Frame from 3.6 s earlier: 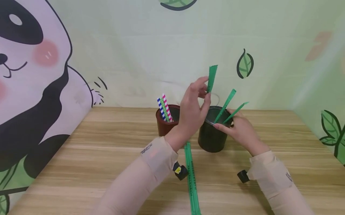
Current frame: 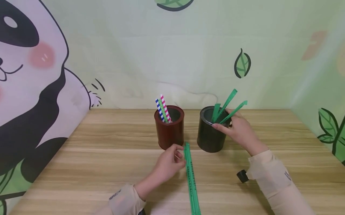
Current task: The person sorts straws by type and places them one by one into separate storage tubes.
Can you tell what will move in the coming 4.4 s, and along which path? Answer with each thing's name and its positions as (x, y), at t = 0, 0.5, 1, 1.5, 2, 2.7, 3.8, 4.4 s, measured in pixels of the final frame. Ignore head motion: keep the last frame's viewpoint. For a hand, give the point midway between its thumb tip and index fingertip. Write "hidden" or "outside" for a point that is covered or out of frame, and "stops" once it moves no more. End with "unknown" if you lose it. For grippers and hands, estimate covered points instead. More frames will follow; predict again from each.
green wrapped straw: (190, 180) (190, 180) (191, 180) (183, 181) (180, 181) (184, 173) (194, 124) (193, 90)
left hand: (182, 152) (184, 156) (185, 157) (182, 157) (181, 158) (185, 150) (193, 111) (188, 85)

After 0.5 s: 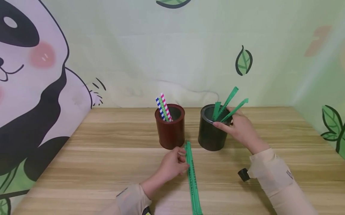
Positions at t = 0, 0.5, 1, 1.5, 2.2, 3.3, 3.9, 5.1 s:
green wrapped straw: (192, 179) (192, 179) (184, 180) (181, 179) (185, 172) (194, 123) (193, 88) (213, 106)
left hand: (185, 155) (186, 156) (183, 155) (182, 157) (186, 149) (194, 110) (188, 84) (208, 104)

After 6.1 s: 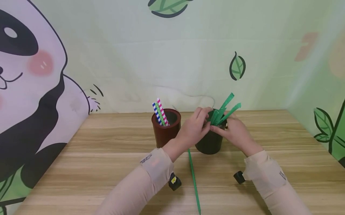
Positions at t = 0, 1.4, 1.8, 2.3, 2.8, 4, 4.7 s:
green wrapped straw: (194, 180) (194, 180) (194, 180) (194, 180) (194, 180) (194, 181) (187, 180)
left hand: (206, 116) (186, 126) (183, 137) (182, 146) (186, 153) stops

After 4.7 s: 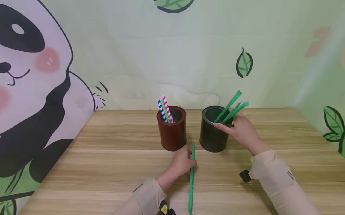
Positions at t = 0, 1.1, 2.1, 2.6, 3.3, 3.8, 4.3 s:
green wrapped straw: (192, 178) (191, 165) (193, 128) (191, 97) (205, 98) (208, 103) (210, 108)
left hand: (191, 153) (191, 140) (191, 113) (186, 92) (200, 93) (204, 101) (207, 109)

